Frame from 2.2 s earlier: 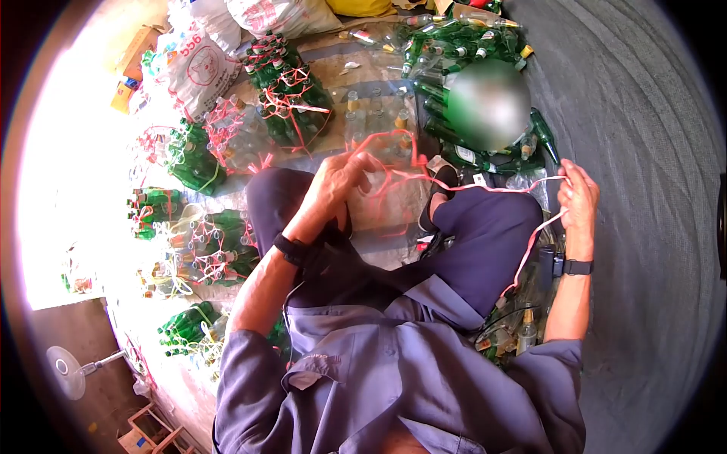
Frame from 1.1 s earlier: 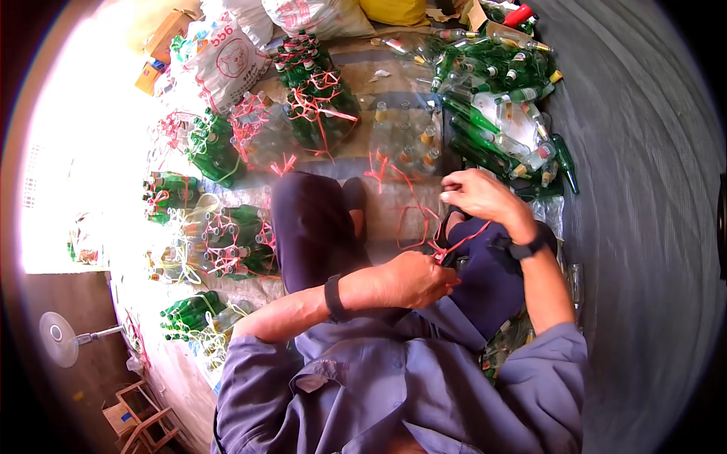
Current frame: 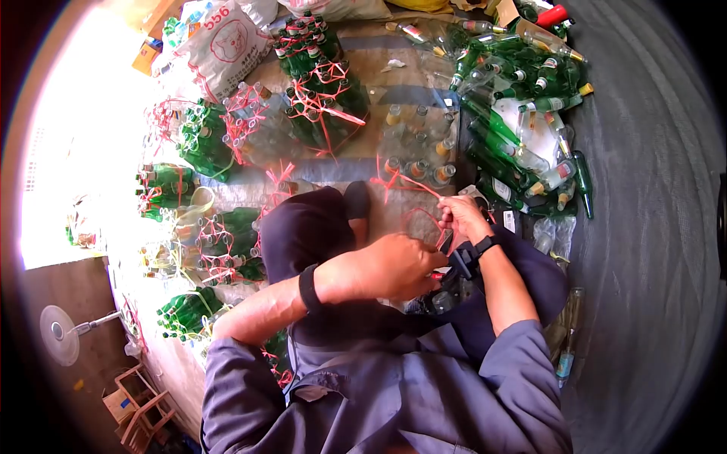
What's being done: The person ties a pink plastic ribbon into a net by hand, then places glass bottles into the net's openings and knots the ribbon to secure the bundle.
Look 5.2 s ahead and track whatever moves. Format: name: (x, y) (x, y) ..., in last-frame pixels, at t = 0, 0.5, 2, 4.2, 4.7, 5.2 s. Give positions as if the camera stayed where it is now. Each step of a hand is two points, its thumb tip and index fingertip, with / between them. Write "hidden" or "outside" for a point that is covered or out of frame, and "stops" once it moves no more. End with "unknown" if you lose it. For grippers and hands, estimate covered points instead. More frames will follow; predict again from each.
pink plastic ribbon: (426, 204) (438, 209) (449, 136) (393, 178) (406, 174) (410, 175)
left hand: (425, 285)/(439, 258) (458, 226)/(451, 224) (381, 123)/(383, 113) (432, 217)/(435, 202) (405, 168)/(393, 158) (397, 156)/(400, 164)
right hand: (439, 196)/(440, 204) (458, 165)/(451, 169) (471, 155)/(468, 149) (402, 201)/(397, 205) (388, 200)/(388, 206) (393, 194)/(389, 214)

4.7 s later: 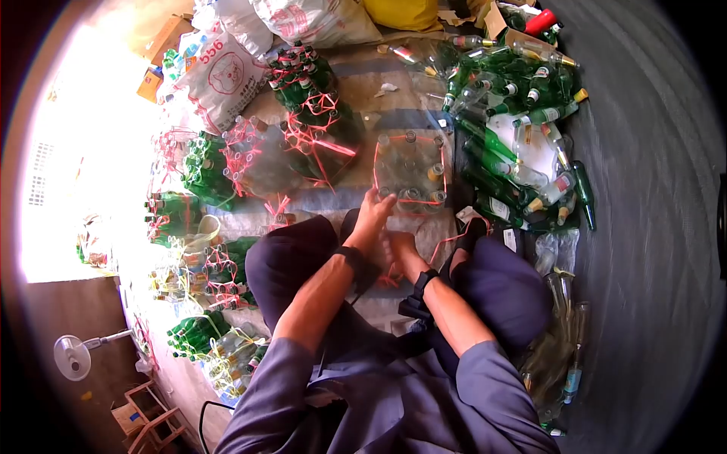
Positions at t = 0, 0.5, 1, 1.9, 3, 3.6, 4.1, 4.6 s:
left hand: (395, 197)/(384, 186) (386, 186)/(391, 193) stops
right hand: (382, 229)/(381, 235) (385, 223)/(383, 242) (385, 225)/(380, 246) (382, 228)/(381, 243) (388, 221)/(385, 228) (384, 223)/(384, 237) (387, 240)/(389, 238) (412, 195)/(411, 184)

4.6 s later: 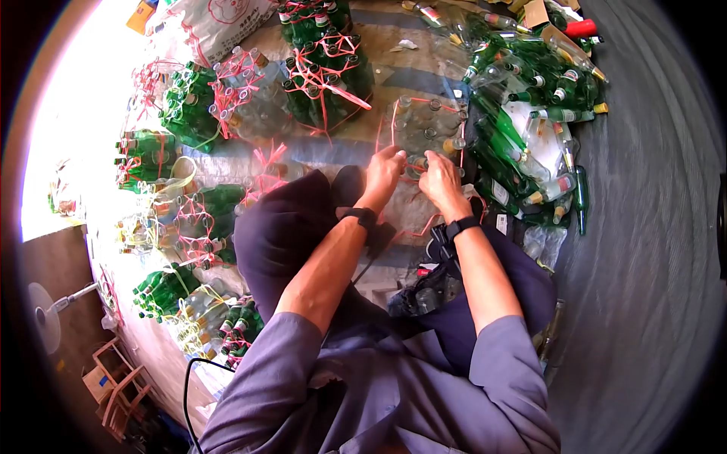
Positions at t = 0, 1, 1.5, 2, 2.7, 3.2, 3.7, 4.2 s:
left hand: (402, 150)/(401, 162) (403, 151)/(399, 146) stops
right hand: (427, 165)/(428, 153) (424, 160)/(423, 157) (421, 165)/(422, 162) (430, 144)/(437, 149) (427, 106)/(437, 109) (421, 105)/(433, 101) (431, 97)/(441, 95) (425, 106)/(448, 113)

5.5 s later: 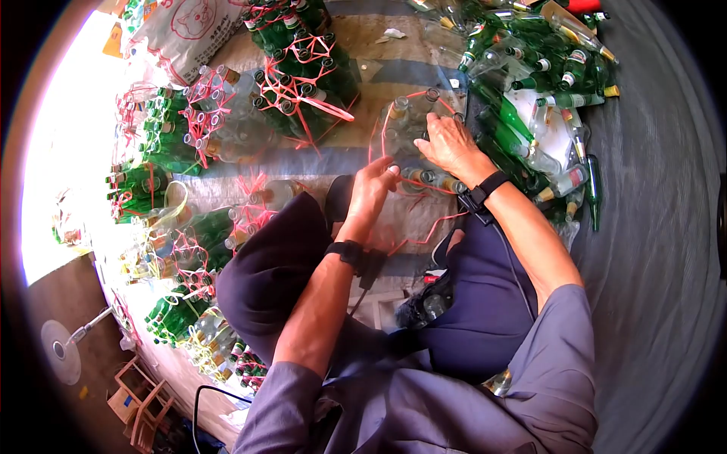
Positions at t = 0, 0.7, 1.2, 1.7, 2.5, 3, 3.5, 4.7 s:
clear glass bottle with gold foil neck: (565, 183) (565, 183) (565, 183) (571, 182) (570, 187) (578, 193) (578, 191) (428, 173)
right hand: (419, 136)/(435, 125) (417, 186)/(433, 186) (441, 158)/(448, 159) (557, 190)/(554, 191) (567, 198)/(560, 202) (578, 205)/(573, 210) (585, 208)/(580, 218) (458, 168)/(473, 180)

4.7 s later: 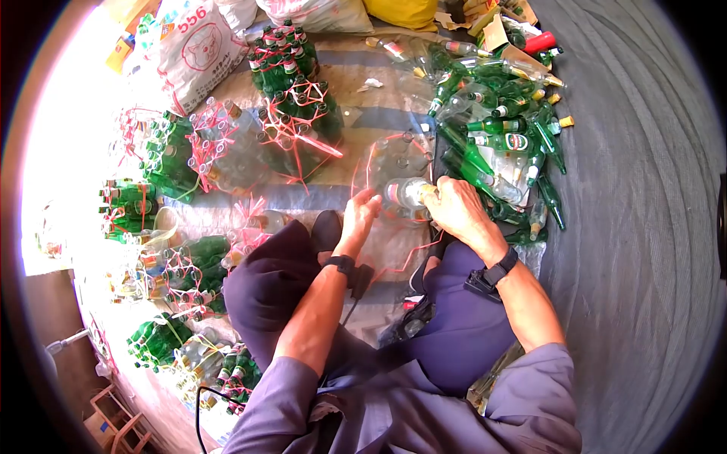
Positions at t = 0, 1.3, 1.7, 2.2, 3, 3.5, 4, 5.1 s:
clear glass bottle with gold foil neck: (407, 193) (398, 195) stops
right hand: (429, 188)/(442, 198) (412, 180)/(427, 192) (411, 184)/(424, 193) (401, 194)/(409, 184) (411, 177)/(411, 168) unknown

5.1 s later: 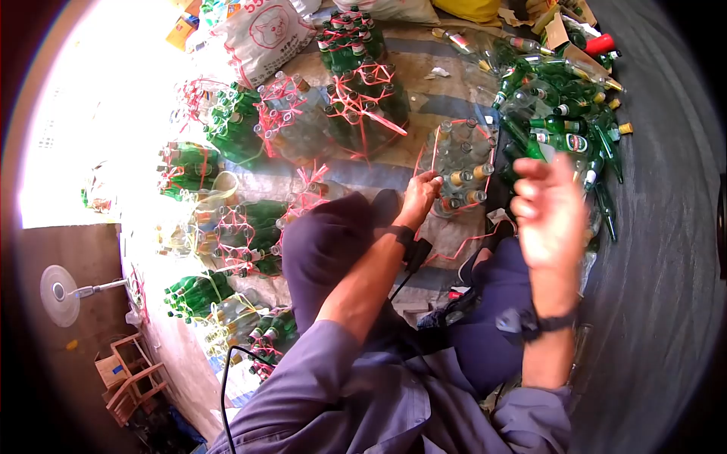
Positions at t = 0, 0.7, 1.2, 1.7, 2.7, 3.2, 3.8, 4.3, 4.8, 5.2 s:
pink plastic ribbon: (440, 210) (440, 205) (438, 211) (436, 209) (450, 200) (451, 201) (466, 212) (463, 209) (469, 202) (463, 202)
left hand: (441, 176)/(443, 177) (440, 175)/(442, 181) (440, 177)/(443, 180) (439, 176)/(435, 172) (442, 176)/(436, 172) (433, 176)/(427, 170) (462, 211)/(471, 194) (462, 206)/(467, 197) (463, 199)/(468, 192) (456, 179)/(461, 178)
right hand: (564, 159)/(540, 166) (450, 205)/(445, 207) (430, 212)/(427, 218) (435, 211)/(430, 221) (470, 201)/(473, 207) (470, 206)/(469, 210) (462, 200)/(462, 212) (456, 203)/(454, 211) stops

